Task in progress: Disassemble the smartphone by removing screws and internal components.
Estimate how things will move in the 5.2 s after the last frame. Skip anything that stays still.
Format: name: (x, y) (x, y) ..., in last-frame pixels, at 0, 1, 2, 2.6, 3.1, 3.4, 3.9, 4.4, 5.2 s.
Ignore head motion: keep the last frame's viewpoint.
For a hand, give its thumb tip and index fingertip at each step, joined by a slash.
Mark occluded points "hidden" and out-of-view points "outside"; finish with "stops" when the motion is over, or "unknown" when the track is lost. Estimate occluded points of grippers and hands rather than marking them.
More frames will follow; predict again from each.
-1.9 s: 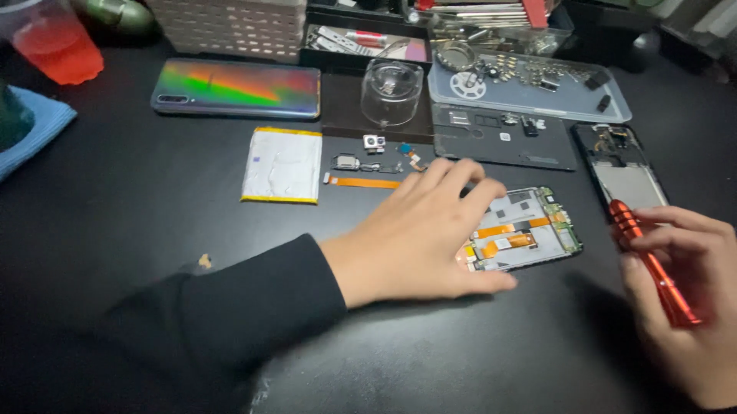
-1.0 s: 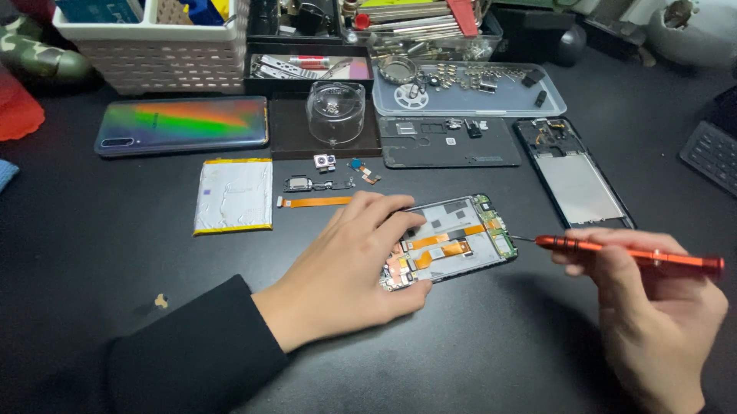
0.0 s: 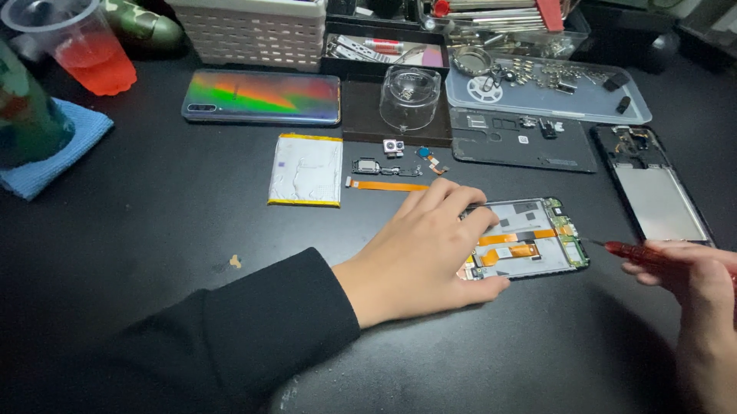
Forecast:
red precision screwdriver: (662, 258) (644, 235) (653, 173) (663, 173) stops
right hand: (707, 257)/(655, 252) (699, 231)/(648, 231) (633, 181)/(607, 170) (614, 179)/(673, 176) (613, 173)/(662, 171) (645, 186)/(718, 119) (619, 189)/(645, 197) (634, 183)/(681, 134) (638, 177)/(652, 169)

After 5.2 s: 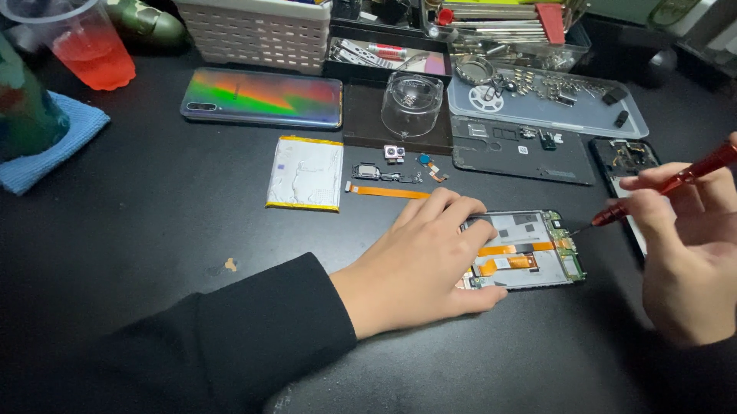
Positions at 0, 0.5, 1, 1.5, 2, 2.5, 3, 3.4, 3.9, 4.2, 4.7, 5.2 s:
red precision screwdriver: (661, 189) (655, 184) (666, 193) (661, 190) (661, 186) (669, 191) (675, 190) (665, 234) (639, 238) (642, 234) (641, 238) (634, 242)
orange ribbon cable: (511, 248) (511, 248) (511, 248) (511, 248) (511, 248) (511, 248) (511, 248) (511, 248) (511, 248) (511, 248) (511, 248) (550, 246)
left hand: (502, 294)/(485, 240) (503, 296)/(486, 242) (504, 296)/(486, 241) (502, 296)/(486, 240) (498, 297)/(487, 236) (503, 296)/(489, 242) (502, 297)/(488, 242) (511, 299)/(489, 244) (507, 296)/(494, 255) (511, 273)/(499, 251) (543, 256)/(526, 242) (554, 255)/(535, 243)
right hand: (635, 189)/(648, 181) (653, 191)/(717, 130) (649, 193)/(714, 136) (639, 195)/(722, 138) (622, 200)/(720, 147) (627, 212)/(732, 145) (603, 219)/(725, 151) (629, 229)/(671, 192) (586, 241)/(633, 189) (590, 237)/(638, 189) (588, 241)/(639, 192) (571, 258)/(630, 193)

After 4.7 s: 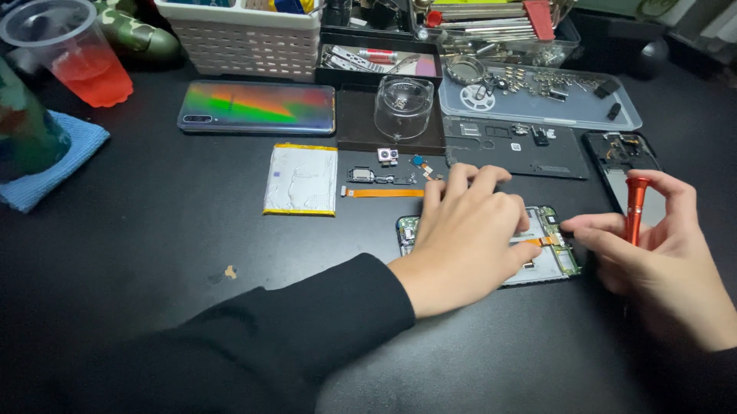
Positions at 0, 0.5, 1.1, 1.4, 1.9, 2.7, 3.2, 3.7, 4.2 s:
red precision screwdriver: (633, 228) (626, 232) (626, 231) (630, 231) (633, 231) (619, 231) (616, 238) hidden hidden
phone chassis with circuit boards: (507, 247) (494, 244) (490, 243) (488, 243) (488, 241) (486, 242) (484, 245) (492, 247) (492, 247)
orange ribbon cable: (534, 241) (536, 237) (548, 241) (546, 241) (558, 237) (565, 235) (565, 237) (552, 253) (538, 271)
left hand: (536, 249)/(519, 236) (547, 248)/(529, 237) (534, 231)/(526, 245) (531, 232)/(527, 252) (536, 232)/(530, 249) (532, 238)/(527, 253) (543, 248)/(537, 259) (595, 243)/(581, 246) (601, 221)/(591, 243)
right hand: (582, 233)/(630, 181) (564, 250)/(620, 183) (569, 253)/(618, 177) (562, 254)/(624, 179) (567, 251)/(627, 179) (560, 250)/(605, 182) (555, 249)/(599, 194) (598, 223)/(596, 220) (591, 221)/(589, 231)

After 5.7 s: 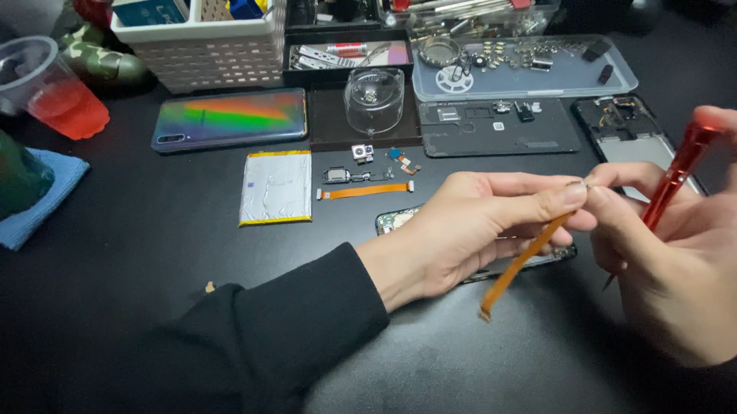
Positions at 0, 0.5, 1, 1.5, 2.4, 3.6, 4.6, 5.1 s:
red precision screwdriver: (666, 192) (632, 190) (610, 210) (606, 209) (589, 124) (626, 115) (710, 157) (642, 244)
phone chassis with circuit boards: (484, 255) (484, 255) (484, 255) (484, 255) (484, 255) (484, 255) (496, 235) (485, 244)
orange ribbon cable: (524, 255) (527, 260) (524, 258) (539, 269) hidden (366, 202) (342, 221) (342, 221)
left hand: (575, 199)/(588, 194) (564, 185)/(557, 186) (552, 191)/(552, 184) (566, 194)/(573, 181) (495, 94)/(510, 66) (394, 194)/(392, 193) (462, 279)/(454, 180) (452, 280)/(452, 168)
right hand: (588, 190)/(690, 113) (578, 191)/(628, 131) (563, 188)/(596, 165) (577, 192)/(585, 157) (535, 149)/(574, 86) (566, 119)/(621, 69) (694, 142)/outside (573, 230)/(583, 210)

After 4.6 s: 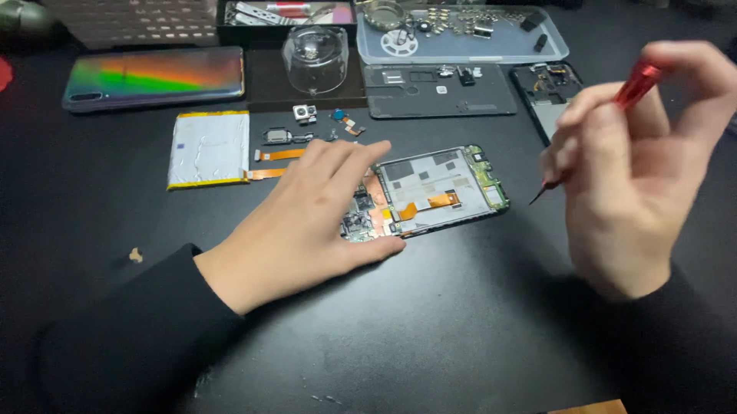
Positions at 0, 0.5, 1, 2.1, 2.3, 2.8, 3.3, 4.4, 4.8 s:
red precision screwdriver: (610, 113) (560, 203) (486, 177) (500, 154) (566, 135) (495, 178) (531, 175) (636, 56) (636, 110)
phone chassis with circuit boards: (421, 195) (405, 206) (392, 212) (392, 176) (394, 160) (372, 109) (256, 41) (412, 236) (418, 227)
phone display panel with flex cable: hidden hidden (408, 237) (408, 237) (408, 237) (400, 205) (437, 203) (436, 131) (436, 131)
left hand: (399, 247)/(389, 148) (388, 249)/(382, 132) (387, 242)/(384, 128) (374, 228)/(366, 117) (370, 220)/(351, 107) (359, 185)/(308, 71) (282, 119)/(207, 44) (408, 278)/(377, 220) (420, 269)/(377, 210)
right hand: (597, 99)/(651, 65) (501, 194)/(509, 173) (447, 249)/(456, 114) (459, 226)/(454, 102) (509, 212)/(517, 98) (469, 240)/(452, 144) (510, 244)/(486, 155) (600, 53)/(554, 56) (730, 63)/(665, 67)

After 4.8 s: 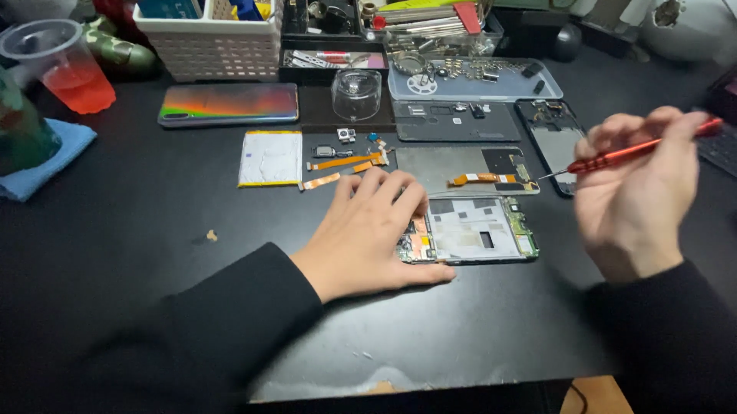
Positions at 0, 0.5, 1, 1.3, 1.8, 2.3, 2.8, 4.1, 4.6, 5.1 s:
red precision screwdriver: (631, 151) (614, 168) (619, 182) (622, 185) (627, 192) (587, 209) (549, 169) (590, 193) hidden hidden
phone chassis with circuit boards: (461, 230) (465, 227) (461, 227) (457, 223) (451, 220) (449, 221) (447, 223) (434, 210) (439, 209) (418, 234)
left hand: (452, 277)/(414, 225) (442, 266)/(420, 187) (439, 264)/(418, 186) (434, 260)/(414, 186) (423, 257)/(408, 185) (399, 268)/(409, 186) (396, 268)/(402, 185) (388, 237)/(402, 144) (381, 176)/(378, 111) (371, 147)/(360, 103)
right hand: (703, 117)/(652, 119) (684, 134)/(636, 141) (656, 140)/(672, 125) (659, 143)/(673, 139) (664, 155)/(678, 144) (638, 172)/(599, 178) (591, 143)/(571, 137) (580, 207)/(568, 202) unknown

